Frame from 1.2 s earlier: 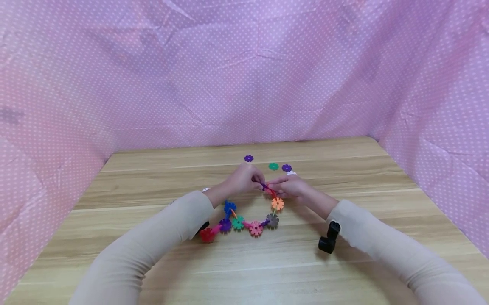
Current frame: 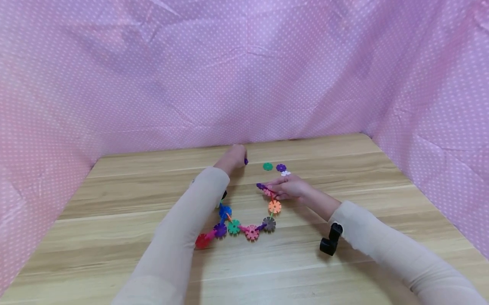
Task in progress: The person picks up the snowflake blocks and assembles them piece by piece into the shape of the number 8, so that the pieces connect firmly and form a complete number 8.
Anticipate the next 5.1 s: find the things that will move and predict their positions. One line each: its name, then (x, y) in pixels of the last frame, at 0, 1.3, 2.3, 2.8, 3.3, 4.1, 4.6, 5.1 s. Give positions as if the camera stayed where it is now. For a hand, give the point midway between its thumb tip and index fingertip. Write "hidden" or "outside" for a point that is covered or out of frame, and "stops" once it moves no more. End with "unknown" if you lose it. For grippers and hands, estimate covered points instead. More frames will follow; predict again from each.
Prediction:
multicolored snowflake block chain: (225, 213) (225, 214) (226, 216) (222, 213) (225, 209) (226, 208) (228, 222) (227, 219)
dark purple snowflake block: (261, 186) (259, 187) (262, 192) (268, 191) (270, 201) (273, 204) stops
purple snowflake block: (246, 160) (250, 184) (254, 190) (262, 186) (264, 192) (269, 196) stops
left hand: (242, 163) (248, 184) (253, 191) (260, 187) (262, 193) (265, 189) (267, 171) (264, 173)
right hand: (266, 189) (265, 190) (268, 195) (272, 197) (274, 206) (272, 196) stops

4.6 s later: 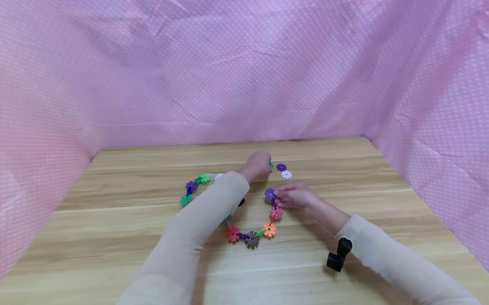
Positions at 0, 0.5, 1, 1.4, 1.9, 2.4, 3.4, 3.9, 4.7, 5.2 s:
multicolored snowflake block chain: (228, 219) (228, 216) (227, 203) (227, 202) (227, 204) (229, 206) (228, 205) (227, 223) stops
green snowflake block: (271, 164) (269, 172) (263, 182) (262, 188) (264, 192) (264, 193) (263, 194) hidden hidden hidden
left hand: (268, 170) (265, 171) (260, 181) (257, 188) (260, 192) (260, 194) (259, 197) (276, 202) (276, 205) (277, 206)

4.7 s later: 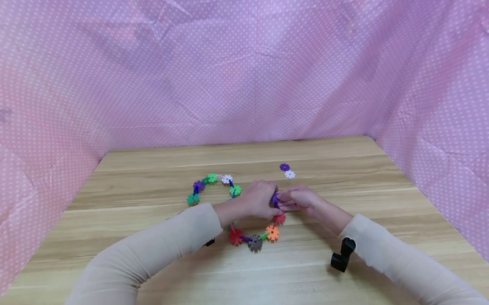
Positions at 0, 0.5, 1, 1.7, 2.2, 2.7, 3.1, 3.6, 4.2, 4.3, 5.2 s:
multicolored snowflake block chain: (232, 224) (233, 223) (234, 224) (232, 217) (234, 205) (235, 206) (237, 206) (243, 207) (245, 206) (245, 206) (242, 209)
left hand: (279, 205) (280, 205) (280, 207) (282, 202) (275, 194) (271, 196) (267, 192) (269, 191) (274, 191) stops

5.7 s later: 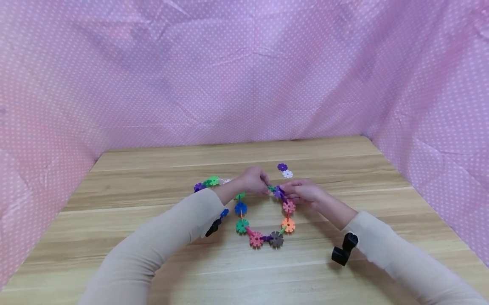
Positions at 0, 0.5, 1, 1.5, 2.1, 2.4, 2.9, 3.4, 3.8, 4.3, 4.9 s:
dark purple snowflake block: (283, 197) (289, 202) (289, 204) (288, 204) (289, 203) (289, 204) (287, 205) (289, 206) stops
purple snowflake block: (279, 192) (284, 196) (284, 197) (284, 197) (284, 198) (284, 197) (282, 198) (283, 200) stops
green snowflake block: (272, 188) (276, 190) (276, 192) (276, 192) (276, 192) (276, 191) (274, 192) (276, 194) (275, 198) stops
purple snowflake block: (282, 167) (282, 167) (282, 167) (283, 169) (267, 177) (263, 184) (262, 190) (267, 192) stops
left hand: (269, 193) (266, 183) (267, 183) (280, 171) (264, 181) (262, 187) (261, 188) (266, 191) (267, 195) (265, 195) (286, 176)
right hand: (279, 190) (283, 193) (283, 194) (282, 193) (282, 193) (283, 193) (280, 194) (282, 196) stops

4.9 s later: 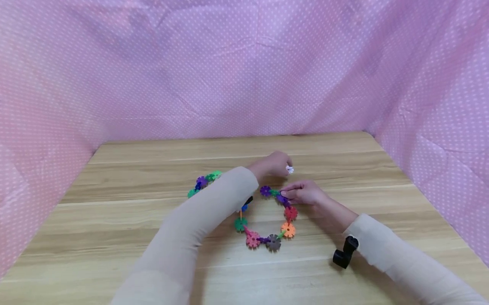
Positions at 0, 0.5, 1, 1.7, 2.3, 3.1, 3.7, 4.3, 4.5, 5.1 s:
purple snowflake block: (266, 191) (265, 190) (266, 191) (267, 189) (266, 190) (266, 191) (267, 192) (263, 193) (263, 195) (260, 200)
white snowflake block: (290, 169) (284, 175) (265, 177) (256, 188) (257, 187) (258, 188) (260, 188) (254, 188) (254, 190) (251, 198)
left hand: (287, 172) (280, 175) (265, 177) (254, 188) (254, 186) (256, 188) (257, 187) (236, 194) (224, 205) (234, 209)
right hand: (280, 195) (279, 195) (281, 195) (281, 194) (281, 194) (281, 195) (269, 185) (259, 190) (258, 191) (254, 197)

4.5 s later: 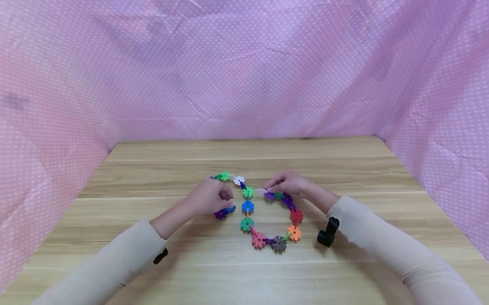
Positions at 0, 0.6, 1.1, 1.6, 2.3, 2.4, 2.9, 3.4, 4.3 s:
purple snowflake block: (270, 196) (266, 201) (266, 203) (268, 203) (268, 206) (269, 205) (266, 201) stops
white snowflake block: (261, 191) (258, 198) (258, 200) (259, 201) (260, 203) (259, 203) (257, 199) stops
left hand: (232, 204) (241, 209) (246, 211) (247, 209) (246, 209) (246, 208) (244, 204) (244, 203) (242, 197)
right hand: (265, 192) (261, 198) (261, 199) (263, 200) (263, 202) (263, 203) (260, 198) stops

